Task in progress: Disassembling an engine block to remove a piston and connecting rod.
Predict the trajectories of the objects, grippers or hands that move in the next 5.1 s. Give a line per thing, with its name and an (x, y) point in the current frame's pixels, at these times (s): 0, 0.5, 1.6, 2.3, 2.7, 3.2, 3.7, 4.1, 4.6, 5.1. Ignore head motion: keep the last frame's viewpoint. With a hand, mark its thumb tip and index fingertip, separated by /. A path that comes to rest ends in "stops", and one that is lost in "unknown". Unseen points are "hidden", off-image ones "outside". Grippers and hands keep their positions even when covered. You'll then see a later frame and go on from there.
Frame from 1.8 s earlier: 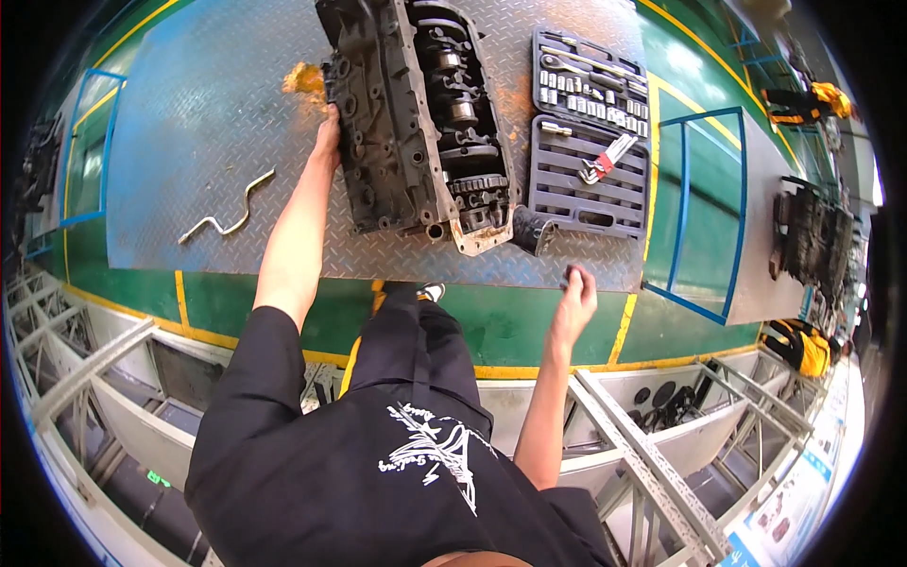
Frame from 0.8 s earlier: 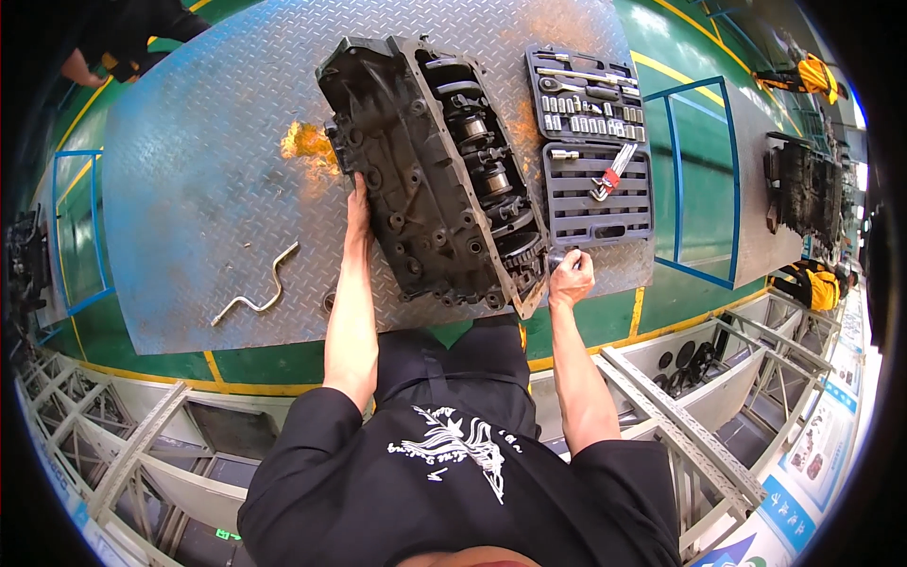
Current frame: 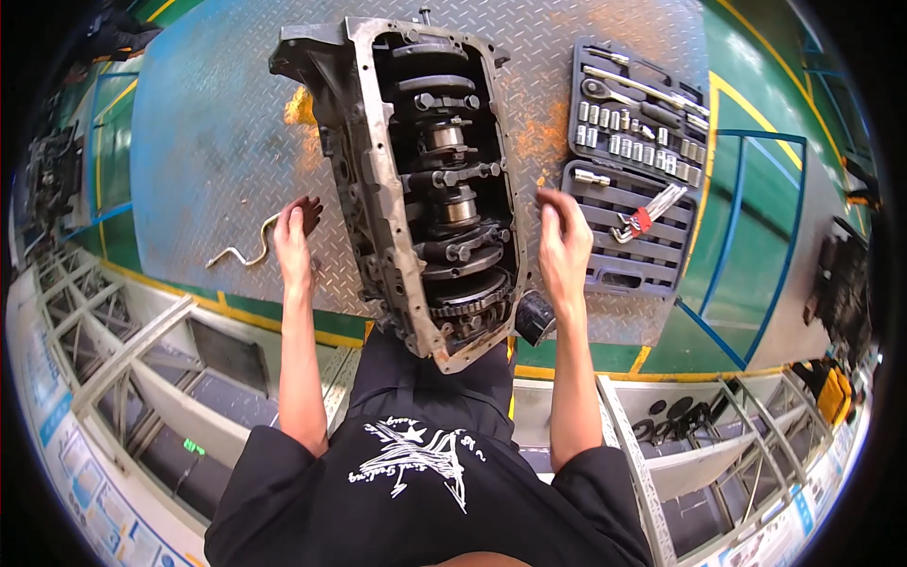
left hand: (298, 206)/(310, 197) (278, 261)/(264, 251) (324, 151)/(347, 153) (326, 150)/(352, 158) unknown
right hand: (549, 210)/(544, 198) (544, 197)/(534, 188) (476, 139)/(458, 140) (473, 139)/(477, 146) (474, 137)/(476, 151) (469, 129)/(453, 143) (424, 160)/(436, 149) (427, 157)/(438, 153) (425, 157)/(437, 162) (423, 144)/(427, 153)

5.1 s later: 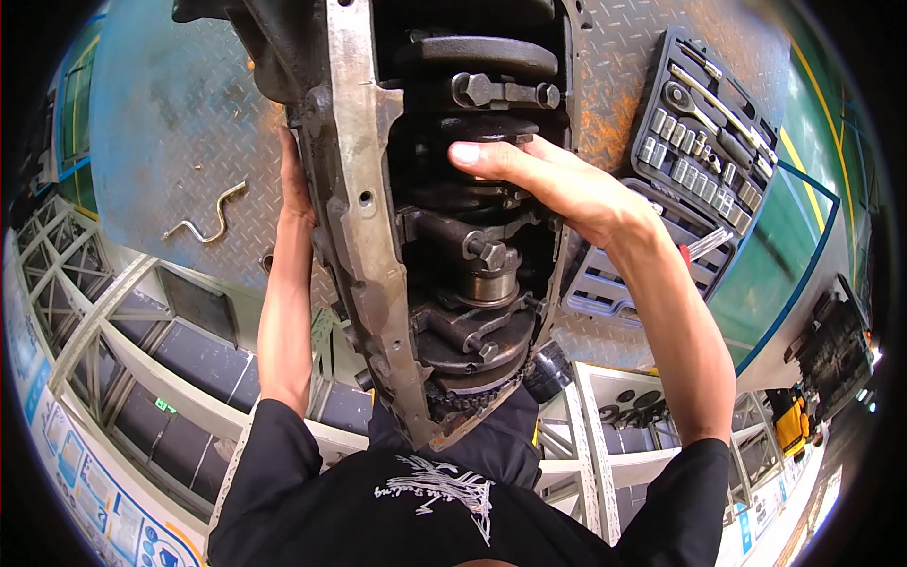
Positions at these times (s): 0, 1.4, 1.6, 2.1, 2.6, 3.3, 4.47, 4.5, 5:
dark cast-iron engine block: (425, 206) (418, 180) (421, 178) (446, 172) (458, 174) (477, 165) (498, 176) stops
left hand: (307, 121)/(340, 121) (314, 114)/(357, 99) (316, 113)/(355, 100) (312, 119)/(357, 104) (298, 125)/(361, 103) (351, 131)/(366, 99) (350, 147)/(371, 112) (352, 147)/(372, 112) (351, 139)/(375, 111)
right hand: (452, 162)/(447, 150) (586, 343)/(578, 343) (584, 342)/(577, 342) (593, 324)/(587, 322) (597, 309)/(590, 304) (600, 309)/(598, 304) (606, 315)/(601, 310) stops

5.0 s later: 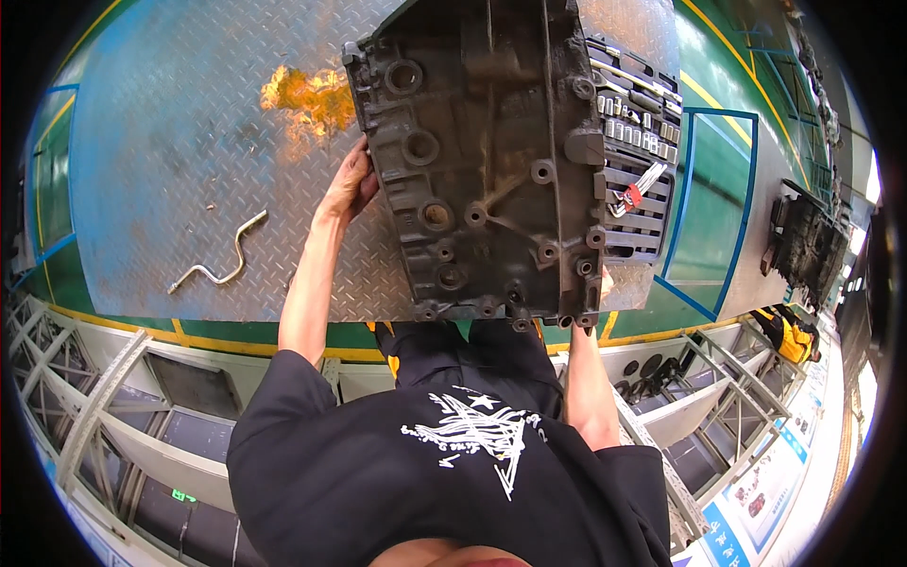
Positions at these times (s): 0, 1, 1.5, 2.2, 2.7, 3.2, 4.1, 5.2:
dark cast-iron engine block: (485, 167) (546, 141) (535, 153) (548, 146) (452, 173) (488, 165) (534, 145) (508, 158)
piston with connecting rod: (369, 150) (385, 147) (393, 150) (403, 154) hidden hidden hidden hidden
left hand: (373, 150)/(380, 133) (394, 158)/(398, 133) (381, 136)/(391, 137) (394, 137)/(401, 135) (372, 208)/(360, 179) (598, 266)/(571, 203) (577, 271)/(572, 208) (577, 290)/(563, 238)
right hand: (593, 260)/(585, 260) (612, 269)/(610, 267) (608, 267)/(604, 265) (610, 278)/(604, 277) (589, 264)/(578, 265) (580, 265)/(570, 265) (577, 116)/(548, 117) (554, 165)/(529, 166)

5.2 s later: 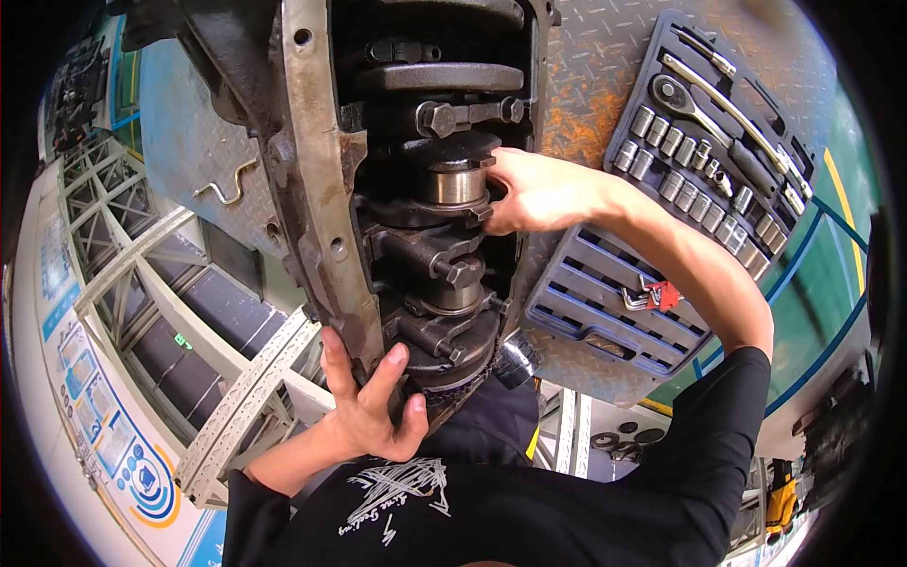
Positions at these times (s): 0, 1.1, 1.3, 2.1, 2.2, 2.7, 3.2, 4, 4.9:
dark cast-iron engine block: (397, 198) (409, 191) (416, 189) (351, 222) (345, 225) (358, 229) (390, 222) (397, 224) (400, 219)
left hand: (410, 402)/(388, 348) (406, 410)/(431, 369) (426, 414)/(455, 375) (396, 411)/(399, 388) (398, 418)/(401, 408) (395, 423)/(395, 420) (412, 418)/(415, 389) (413, 422)/(423, 386) (431, 440)/(449, 406)
right hand: (482, 225)/(470, 206) (479, 233)/(438, 191) (499, 244)/(460, 209) (494, 224)/(476, 214) (506, 227)/(484, 218) (497, 222)/(500, 224) (511, 229)/(468, 219) (515, 229)/(528, 220) (513, 238)/(466, 222)

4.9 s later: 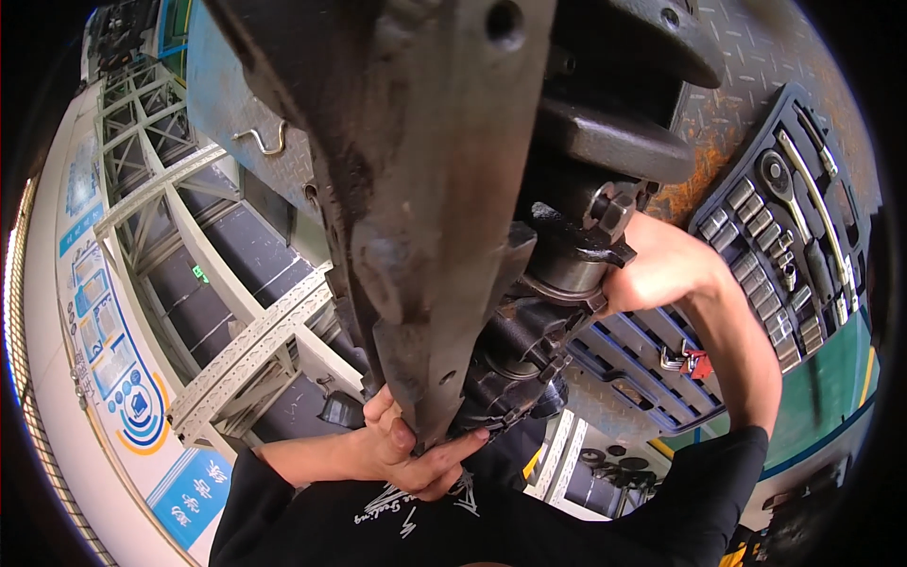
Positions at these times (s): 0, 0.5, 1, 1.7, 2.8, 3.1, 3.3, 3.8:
dark cast-iron engine block: (461, 227) (463, 240) (245, 250) (496, 195) (473, 183) (341, 195) (340, 175) (165, 233)
piston with connecting rod: hidden hidden hidden (409, 123) (319, 245) (299, 232) (258, 225) (227, 250)
left hand: (442, 461)/(468, 435) (464, 419)/(494, 394) (322, 392)/(281, 361) (383, 82)/(409, 75) (290, 199)/(325, 212) (271, 195)/(301, 200) (235, 202)/(256, 199) (204, 248)/(217, 236)
right hand: (591, 303)/(541, 265) (587, 386)/(597, 368) (595, 384)/(605, 380) (615, 391)/(626, 393) (605, 376)/(615, 381) (572, 393)/(578, 395) (578, 390)/(590, 397) (476, 449)/(502, 448)

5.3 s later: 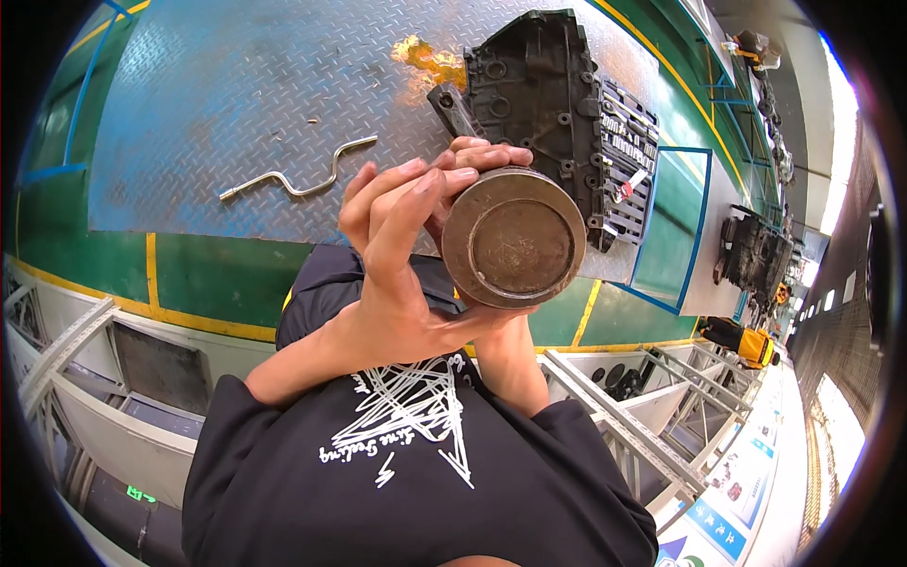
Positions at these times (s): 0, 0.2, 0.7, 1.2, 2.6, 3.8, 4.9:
piston with connecting rod: (507, 227) (516, 226) (557, 293) (576, 300) (516, 253) (530, 288) (548, 296)
left hand: (506, 278)/(445, 173) (519, 300)/(449, 186) (522, 345)/(469, 272) (506, 340)/(494, 285) (463, 375)/(383, 238) (466, 342)/(466, 413) (403, 203)/(400, 167)
right hand: (487, 162)/(489, 153) (512, 157)/(517, 162) (635, 217)/(609, 197) (675, 287)/(642, 231) (585, 280)/(543, 183) (624, 255)/(572, 211) (536, 303)/(572, 269)

